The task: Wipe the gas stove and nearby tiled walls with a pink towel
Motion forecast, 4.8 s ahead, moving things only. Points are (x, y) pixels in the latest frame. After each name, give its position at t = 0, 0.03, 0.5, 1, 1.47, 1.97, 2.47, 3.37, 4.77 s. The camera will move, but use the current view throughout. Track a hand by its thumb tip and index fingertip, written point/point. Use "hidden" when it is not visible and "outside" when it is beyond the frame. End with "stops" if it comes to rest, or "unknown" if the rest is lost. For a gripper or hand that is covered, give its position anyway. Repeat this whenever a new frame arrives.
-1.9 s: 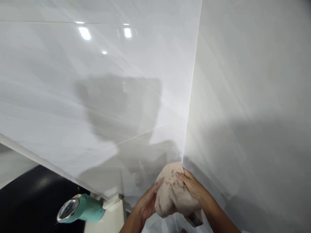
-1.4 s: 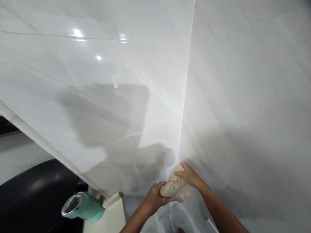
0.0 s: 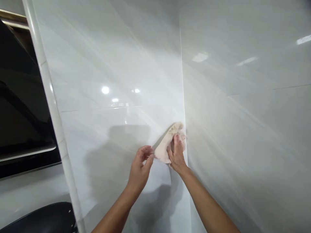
pink towel: (169, 144) (170, 142) (174, 134) (160, 52) (78, 49) hidden hidden (124, 176) (165, 177)
left hand: (152, 156)/(151, 150) (150, 156)/(149, 149) (114, 163)/(118, 150) (118, 169)/(119, 153) (116, 174)/(115, 157) (113, 192)/(119, 178) (98, 140)/(97, 125) (87, 140)/(88, 125) (88, 139)/(87, 124)
right hand: (170, 150)/(174, 136) (169, 149)/(170, 135) (167, 135)/(174, 122) (144, 45)/(158, 37) (45, 60)/(54, 31) unknown

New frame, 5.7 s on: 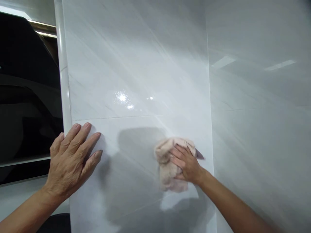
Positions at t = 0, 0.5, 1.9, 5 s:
pink towel: (175, 163) (199, 105) (103, 182) hidden
left hand: (99, 151)/(99, 135) (99, 152)/(98, 134) (84, 160)/(81, 137) (98, 176)/(104, 161)
right hand: (172, 171)/(170, 155) (195, 102)/(204, 88) (78, 204)/(53, 183) unknown

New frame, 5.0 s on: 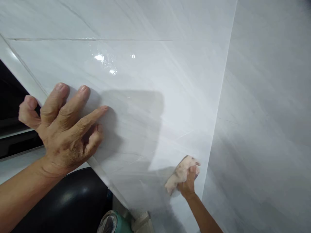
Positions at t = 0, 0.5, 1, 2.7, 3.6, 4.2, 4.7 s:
pink towel: hidden (183, 108) (125, 166) hidden hidden (170, 215) outside
left hand: (101, 132)/(102, 116) (98, 130)/(107, 111) (92, 137)/(103, 106) unknown

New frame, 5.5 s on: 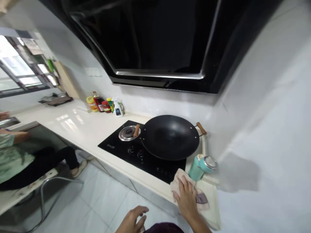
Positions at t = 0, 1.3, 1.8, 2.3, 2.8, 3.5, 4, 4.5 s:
pink towel: (189, 188) (144, 171) (125, 166) (115, 156) stops
teal thermos bottle: (197, 168) (197, 168) (197, 168) (197, 168) (197, 168) (197, 168) (201, 168) (214, 199)
teal and steel thermos cup lid: (208, 164) (208, 164) (206, 164) (197, 177) (190, 188) (187, 183) stops
left hand: (144, 217)/(149, 212) (147, 178)/(148, 166) (128, 168)/(126, 161) (119, 153)/(116, 151) (120, 151)/(116, 150) stops
right hand: (178, 192)/(179, 180) (198, 173)/(221, 175) (199, 164)/(211, 166) unknown

